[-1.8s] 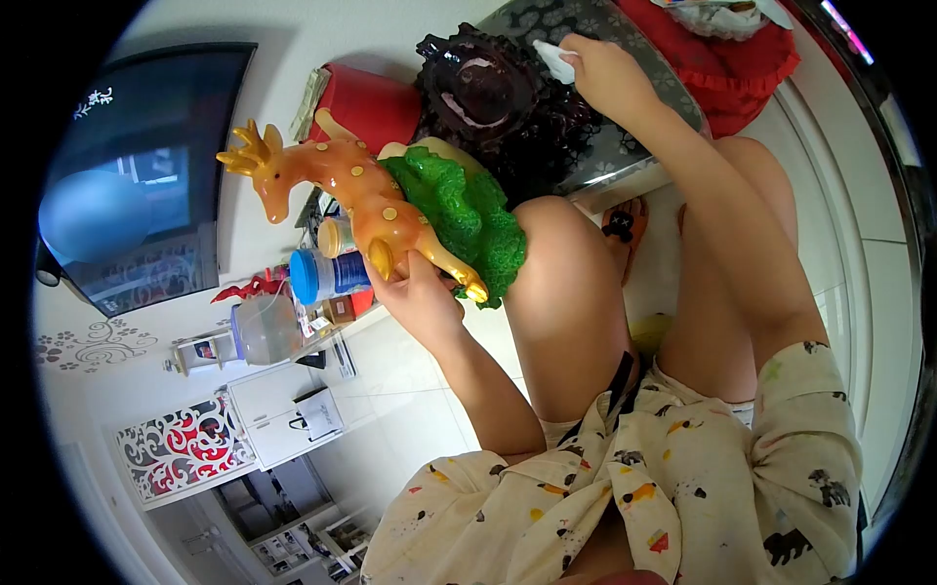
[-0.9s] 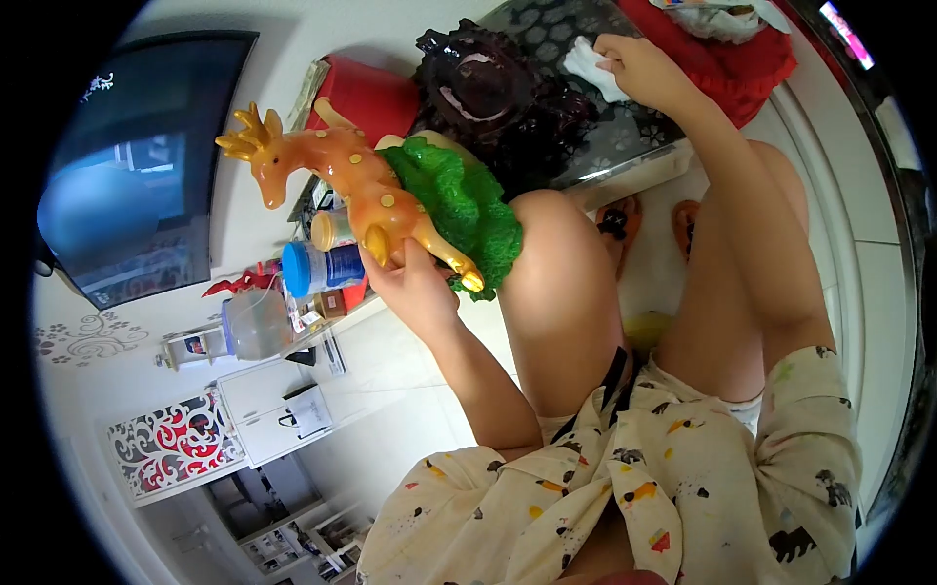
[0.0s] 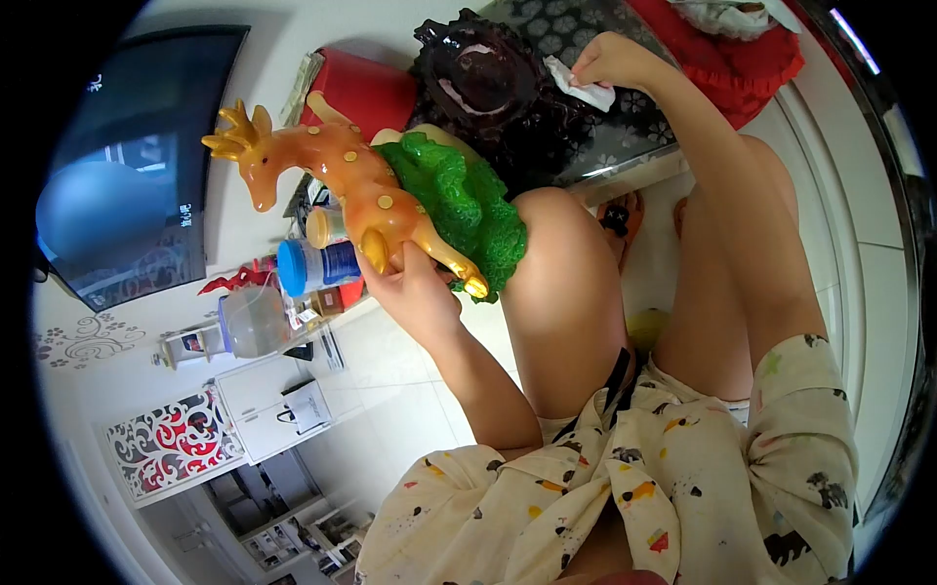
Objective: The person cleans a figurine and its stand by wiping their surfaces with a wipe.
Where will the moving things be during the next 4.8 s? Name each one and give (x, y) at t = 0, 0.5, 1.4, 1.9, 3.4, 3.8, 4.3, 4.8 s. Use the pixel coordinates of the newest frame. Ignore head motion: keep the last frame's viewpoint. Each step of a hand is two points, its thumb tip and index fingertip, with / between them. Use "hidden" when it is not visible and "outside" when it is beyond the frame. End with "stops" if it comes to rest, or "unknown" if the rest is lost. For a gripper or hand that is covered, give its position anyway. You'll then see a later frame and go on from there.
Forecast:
white wipe: (578, 86) (566, 82) (575, 79) (578, 88) (576, 86) (559, 70) (581, 49) (573, 84)
right hand: (576, 83)/(578, 79) (570, 82)/(580, 69) (578, 71)/(575, 62) (577, 80)/(581, 74) (572, 87)/(583, 80) (572, 83)/(578, 71) (586, 50)/(593, 49) (574, 81)/(575, 73)

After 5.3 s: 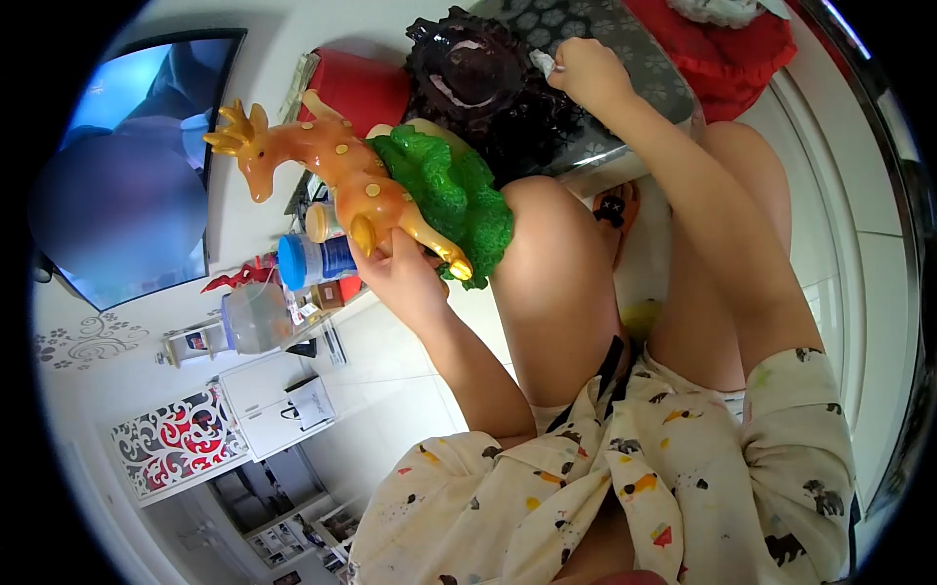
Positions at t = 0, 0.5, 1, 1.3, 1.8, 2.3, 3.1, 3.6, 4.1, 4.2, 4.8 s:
white wipe: (543, 63) (569, 43) (575, 69) (581, 107) (552, 113) (552, 120) (558, 132) (568, 126) (580, 111) (575, 119) (554, 126)
right hand: (554, 77)/(565, 70) (566, 41)/(574, 35) (568, 63)/(576, 58) (574, 100)/(588, 103) (551, 110)/(567, 103) (554, 112)/(569, 112) (566, 120)/(573, 116) (570, 117)/(586, 112) (576, 101)/(600, 101) (572, 110)/(594, 111) (554, 116)/(572, 119)

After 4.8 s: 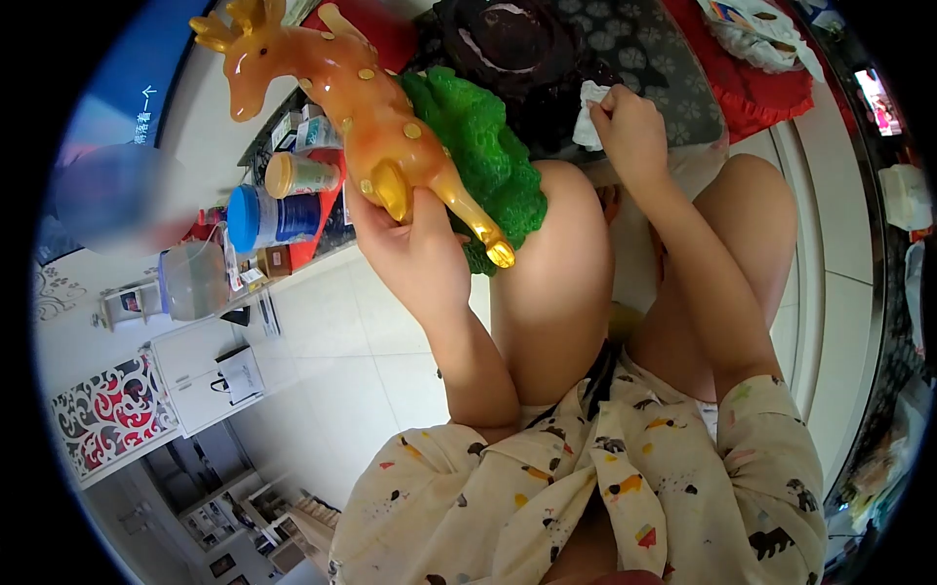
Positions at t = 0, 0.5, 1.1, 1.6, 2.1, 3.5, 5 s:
deer and green cabbage figurine: (416, 129) (414, 128) (413, 131) (413, 132) (409, 134) (411, 130) (388, 133)
white wipe: (589, 114) (594, 123) (614, 114) (589, 117) (626, 100) (601, 110) (605, 65)
left hand: (419, 189)/(379, 149) (420, 189)/(381, 145) (422, 189)/(384, 149) (418, 189)/(380, 147) (416, 190)/(372, 153) (418, 190)/(380, 150) (397, 185)/(368, 163)
right hand: (593, 103)/(609, 111) (599, 113)/(614, 114) (615, 102)/(631, 105) (595, 105)/(607, 105) (633, 90)/(644, 87) (618, 99)/(624, 97) (611, 51)/(616, 61)

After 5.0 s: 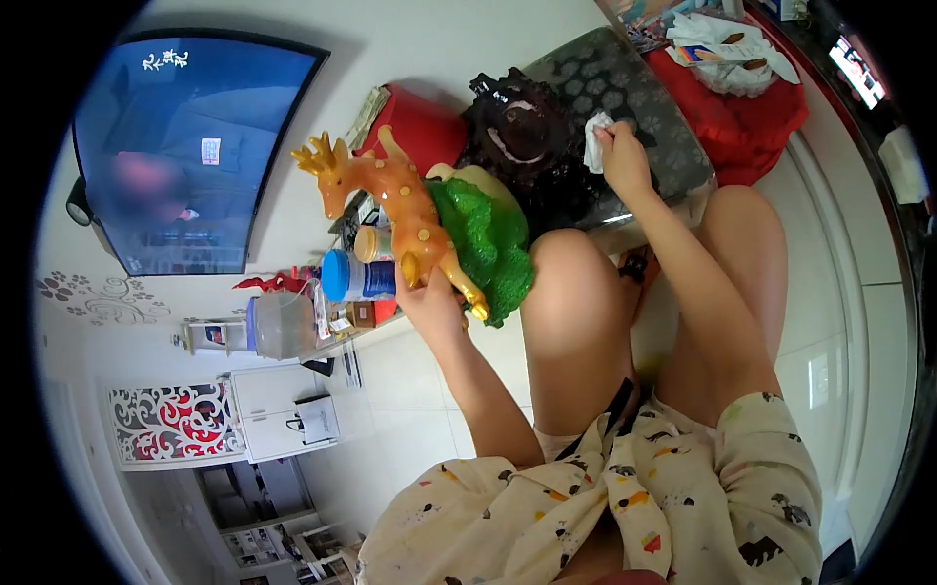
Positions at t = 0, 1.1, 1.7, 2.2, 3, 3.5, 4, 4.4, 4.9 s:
deer and green cabbage figurine: (432, 219) (387, 136) (412, 124) (408, 132) (413, 137) (401, 144) (399, 146) (407, 141) (409, 152)
white wipe: (596, 140) (583, 158) (583, 154) (546, 190) (552, 77) (500, 52) (546, 54) (423, 52) (395, 64)
left hand: (439, 255)/(420, 240) (347, 156)/(341, 140) (376, 136)/(376, 123) (381, 161)/(376, 148) (390, 173)/(388, 141) (391, 177)/(382, 128) (387, 175)/(384, 132) (387, 175)/(391, 135) (436, 230)/(423, 218)
right hand: (597, 128)/(607, 134) (586, 147)/(598, 152) (587, 148)/(596, 152) (547, 180)/(560, 184) (552, 61)/(541, 66) (490, 44)/(474, 38) (546, 21)/(518, 38) (410, 55)/(404, 50) (367, 62)/(366, 56)

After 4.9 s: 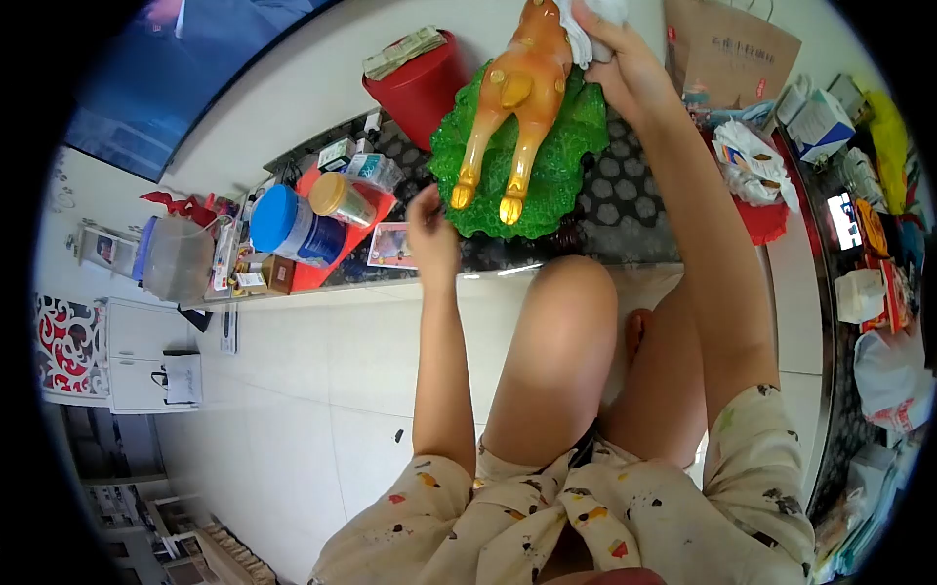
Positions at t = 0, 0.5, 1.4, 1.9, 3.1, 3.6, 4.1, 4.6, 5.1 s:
deer and green cabbage figurine: (524, 111) (527, 113) (513, 75) (507, 80) (495, 47) (495, 49) (498, 54) (493, 57) (498, 49)
white wipe: (589, 25) (576, 42) (566, 18) (579, 8) outside (598, 29) (599, 50) (584, 55) (593, 43)
dark carved stand: hidden hidden (548, 158) (544, 137) stops
left hand: (446, 208)/(434, 188) (507, 200)/(503, 174) (490, 132)/(497, 114) (437, 170)/(435, 159) (446, 60)/(416, 53) (458, 69)/(413, 56) (449, 72)/(413, 55) (453, 68)/(415, 52) (460, 66)/(423, 57)
right hand: (580, 2)/outside (581, 2)/outside outside outside outside (593, 13)/(590, 12) (640, 41)/(595, 32) (605, 45)/(592, 45) (602, 53)/(602, 43)

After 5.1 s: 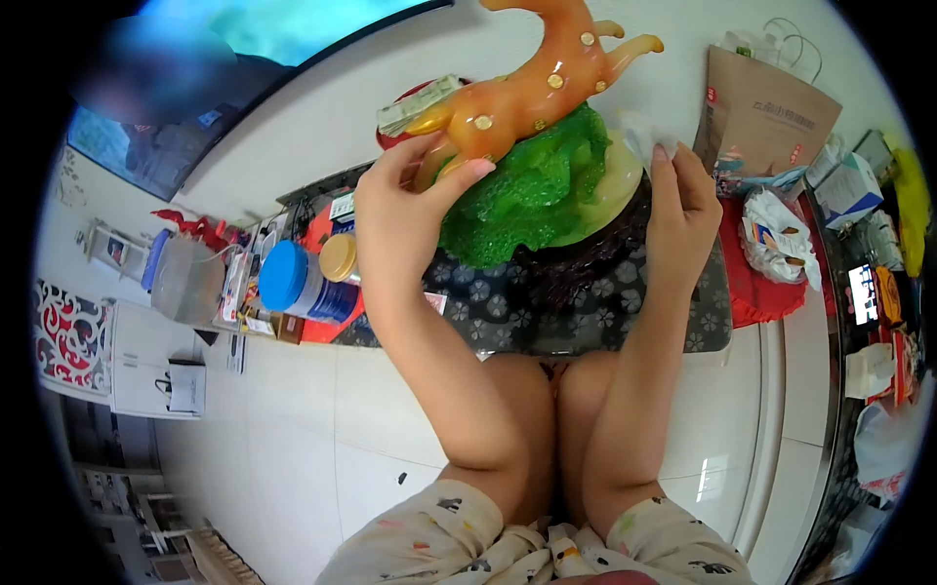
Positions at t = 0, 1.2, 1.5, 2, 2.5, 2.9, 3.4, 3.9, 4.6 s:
white wipe: (644, 139) (606, 142) (614, 154) (605, 145) (647, 163) (597, 142) (588, 143) (585, 140) (604, 146)
right hand: (654, 154)/(654, 138) (613, 164)/(611, 136) (632, 172)/(624, 145) (615, 165)/(607, 138) (657, 161)/(646, 140) (607, 163)/(599, 139) (598, 160)/(592, 135) (594, 163)/(582, 137) (614, 175)/(606, 145)

